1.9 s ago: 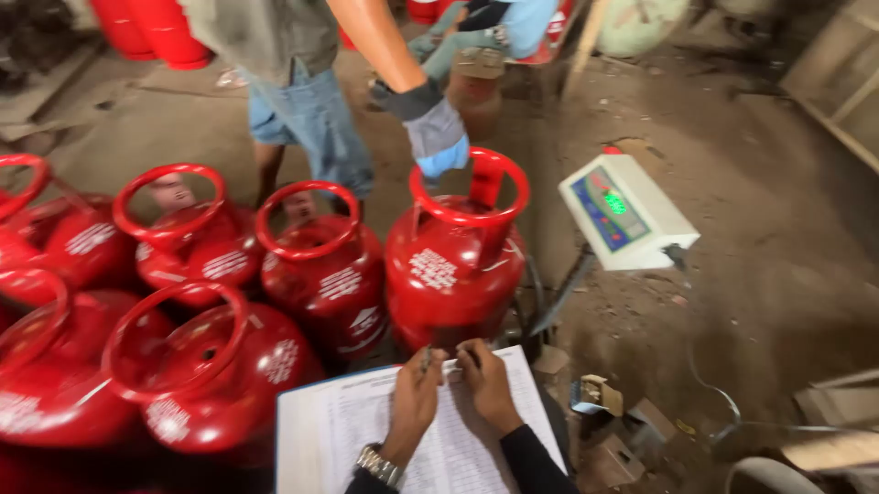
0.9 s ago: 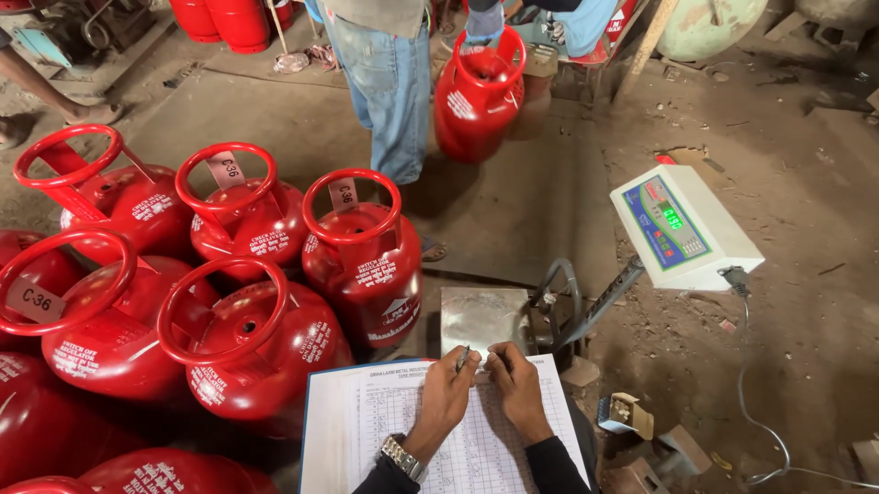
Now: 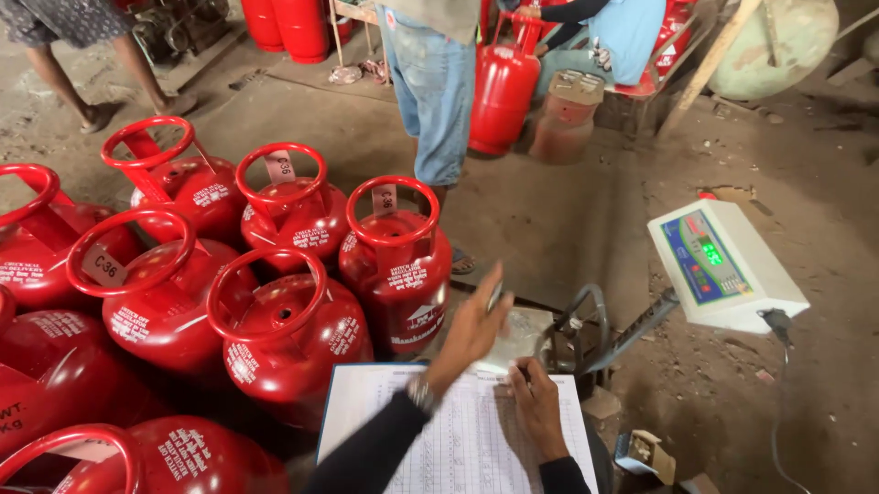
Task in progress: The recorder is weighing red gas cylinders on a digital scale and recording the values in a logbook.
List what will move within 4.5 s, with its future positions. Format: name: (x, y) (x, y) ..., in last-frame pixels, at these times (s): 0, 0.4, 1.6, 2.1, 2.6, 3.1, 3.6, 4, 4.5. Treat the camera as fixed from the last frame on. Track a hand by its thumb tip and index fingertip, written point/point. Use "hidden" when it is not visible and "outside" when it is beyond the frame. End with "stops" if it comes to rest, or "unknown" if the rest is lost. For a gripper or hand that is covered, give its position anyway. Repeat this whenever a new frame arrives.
dark ballpoint pen: (494, 295) (510, 362) (442, 346) (424, 255) (526, 268) (612, 231) (559, 227) (543, 238) (619, 248)
red gas cylinder: (398, 274) (398, 274) (398, 274) (479, 254) (549, 292) (542, 279) (543, 286) stops
left hand: (510, 299)/(495, 265) (524, 362)/(518, 369) (460, 339)/(469, 343) (439, 243)/(431, 212) (536, 269)/(537, 248) (610, 245)/(590, 240) (558, 237)/(564, 214) (550, 247)/(539, 232) (621, 256)/(595, 251)

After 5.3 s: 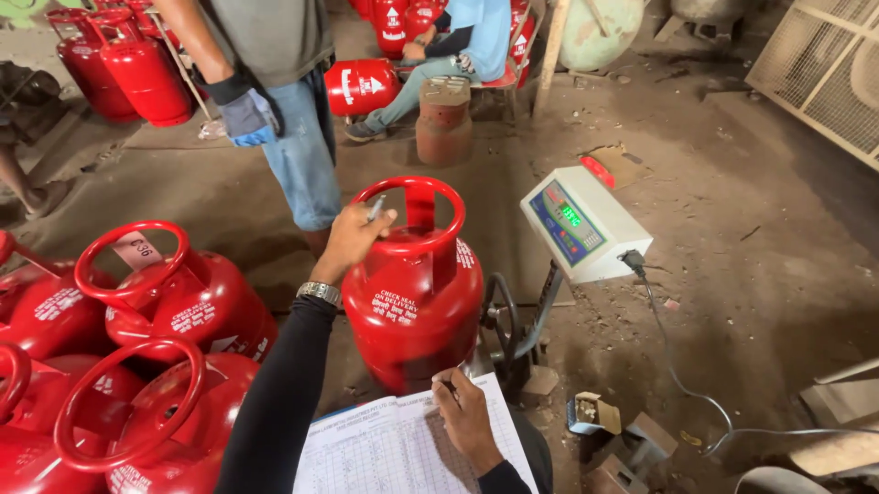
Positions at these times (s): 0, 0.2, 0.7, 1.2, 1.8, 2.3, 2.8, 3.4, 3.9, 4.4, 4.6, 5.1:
dark ballpoint pen: (376, 209) (444, 223) (452, 236) (438, 238) (393, 368) (378, 408) (382, 406) (385, 404) (384, 411) outside outside outside
small white chalk piece: hidden hidden hidden hidden (449, 385) (462, 363) (464, 286) hidden hidden hidden hidden hidden
red gas cylinder: (413, 295) (415, 294) (422, 301) (435, 298) (422, 300) (422, 300) (422, 300) (422, 300) (422, 300) (422, 300) (422, 300) hidden
left hand: (393, 215)/(382, 232) (455, 228)/(440, 241) (457, 238)/(434, 248) (448, 246)/(425, 257) (384, 334)/(404, 348) (395, 403)/(409, 416) (403, 406)/(409, 412) (408, 401)/(407, 419) (403, 403)/(408, 421) (417, 470)/(452, 471) outside outside/(295, 483)
right hand: (434, 383)/(432, 386) (436, 381)/(434, 386) (439, 386)/(435, 389) (443, 385)/(438, 385) (450, 386)/(444, 376) (461, 365)/(462, 356) (462, 286)/(463, 282) (489, 334)/(488, 335) (532, 322)/(531, 322) outside outside outside

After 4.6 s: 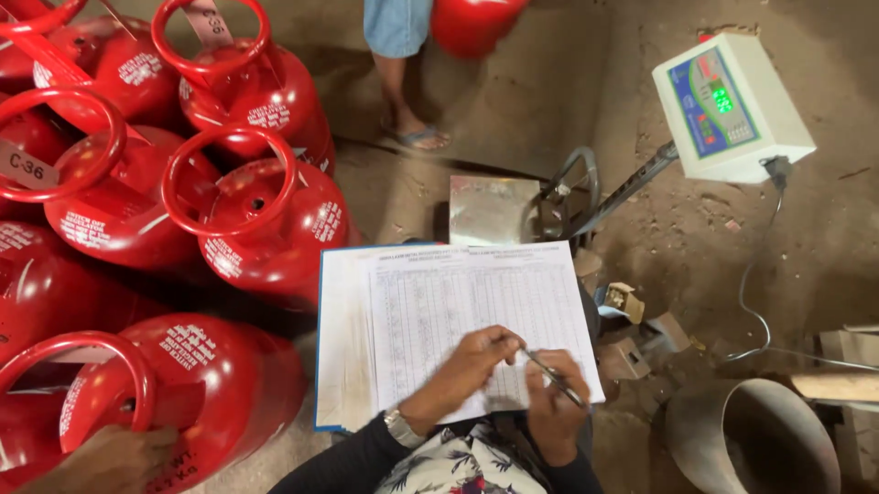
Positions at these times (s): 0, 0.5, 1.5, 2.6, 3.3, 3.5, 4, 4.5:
dark ballpoint pen: (552, 376) (455, 363) (591, 375) (593, 379) (546, 375) (543, 373) (536, 382) (541, 372)
red gas cylinder: (251, 89) (251, 89) (251, 89) (251, 89) (493, 139) (516, 156) (543, 152) (549, 147)
left hand: (503, 332)/(519, 344) (388, 306)/(379, 284) (518, 309)/(521, 265) (518, 316)/(519, 271) (474, 74)/(446, 15) (516, 107)/(492, 79) (577, 78)/(549, 66) (570, 74)/(543, 67)
right hand: (531, 365)/(536, 360) (427, 399)/(445, 353) (565, 345)/(565, 339) (573, 355)/(578, 364) (552, 373)/(548, 378) (548, 366)/(548, 376) (534, 379)/(540, 386) (540, 366)/(541, 372)

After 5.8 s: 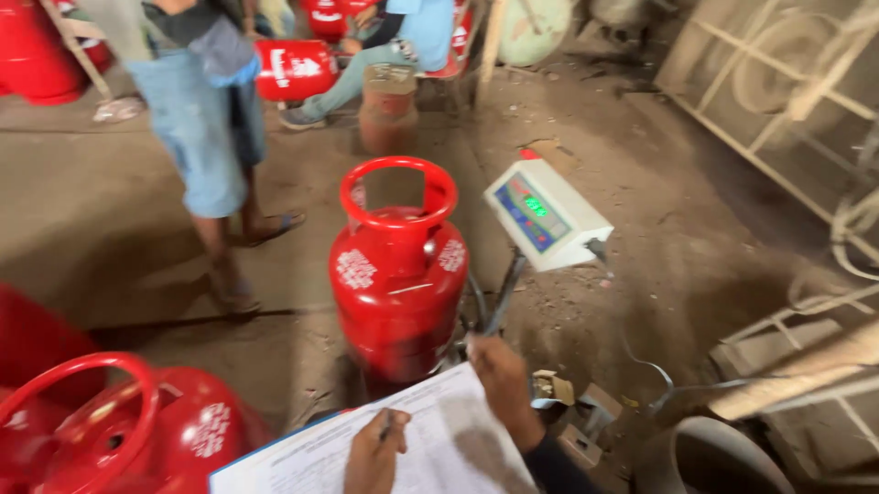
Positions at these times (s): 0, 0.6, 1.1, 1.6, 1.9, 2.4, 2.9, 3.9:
dark ballpoint pen: (385, 427) (399, 414) outside (524, 437) (510, 427) (512, 426) (510, 422) (426, 483)
small white chalk piece: (471, 339) (449, 264) hidden hidden hidden hidden hidden hidden
left hand: (397, 418)/(407, 423) (414, 402)/(415, 423) (392, 465)/(428, 446) (439, 455)/(430, 431) (440, 455)/(429, 423) (441, 454)/(428, 422) (441, 454)/(428, 423) (413, 431)/(432, 420)
right hand: (473, 352)/(472, 343) (452, 268)/(454, 266) outside (506, 426)/(507, 421) (488, 415)/(490, 417) (491, 415)/(493, 418) (494, 413)/(495, 420) (436, 465)/(432, 442)

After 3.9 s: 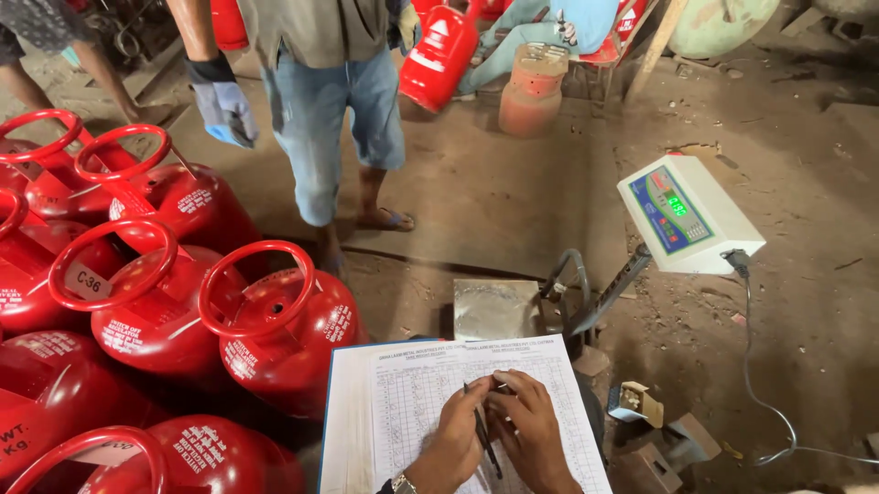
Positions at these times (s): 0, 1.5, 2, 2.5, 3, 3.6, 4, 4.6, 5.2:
dark ballpoint pen: (482, 428) hidden (397, 335) hidden hidden (525, 190) (521, 187) (458, 324) (445, 347)
small white chalk piece: hidden (528, 378) (529, 382) (530, 383) (529, 381) (528, 385) (530, 385) (527, 391) (556, 303)
red gas cylinder: (288, 336) (288, 336) (288, 336) (491, 263) (515, 255) (514, 247) (511, 252) (503, 229) (503, 229)
right hand: (495, 417)/(496, 395) (526, 383)/(528, 377) (527, 386)/(531, 382) (528, 388)/(531, 382) (527, 386)/(529, 379) (525, 389)/(528, 381) (524, 388)/(525, 378) (527, 393)/(522, 381) (557, 309)/(557, 298)

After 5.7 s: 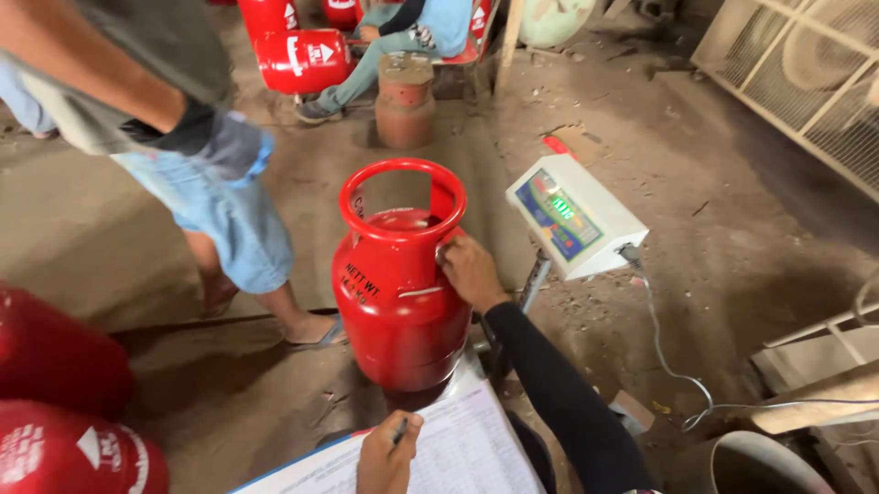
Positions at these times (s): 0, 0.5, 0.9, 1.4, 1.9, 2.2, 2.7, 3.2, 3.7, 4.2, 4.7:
dark ballpoint pen: (398, 434) (396, 462) outside outside outside outside outside (458, 480) (464, 476) (465, 473) (466, 493)
red gas cylinder: (69, 450) (69, 450) (69, 450) (69, 450) (69, 450) (69, 450) (69, 450) (69, 450) (69, 450) (69, 450) (406, 336)
left hand: (418, 417)/(418, 431) (403, 429)/(421, 416) outside outside outside outside outside outside outside outside (393, 278)/(369, 248)
right hand: (445, 256)/(442, 250) (442, 428)/(444, 420) outside outside outside outside outside/(434, 480) (432, 472)/(434, 479) (438, 468)/(439, 475) (439, 473)/(445, 480) (438, 487)/outside

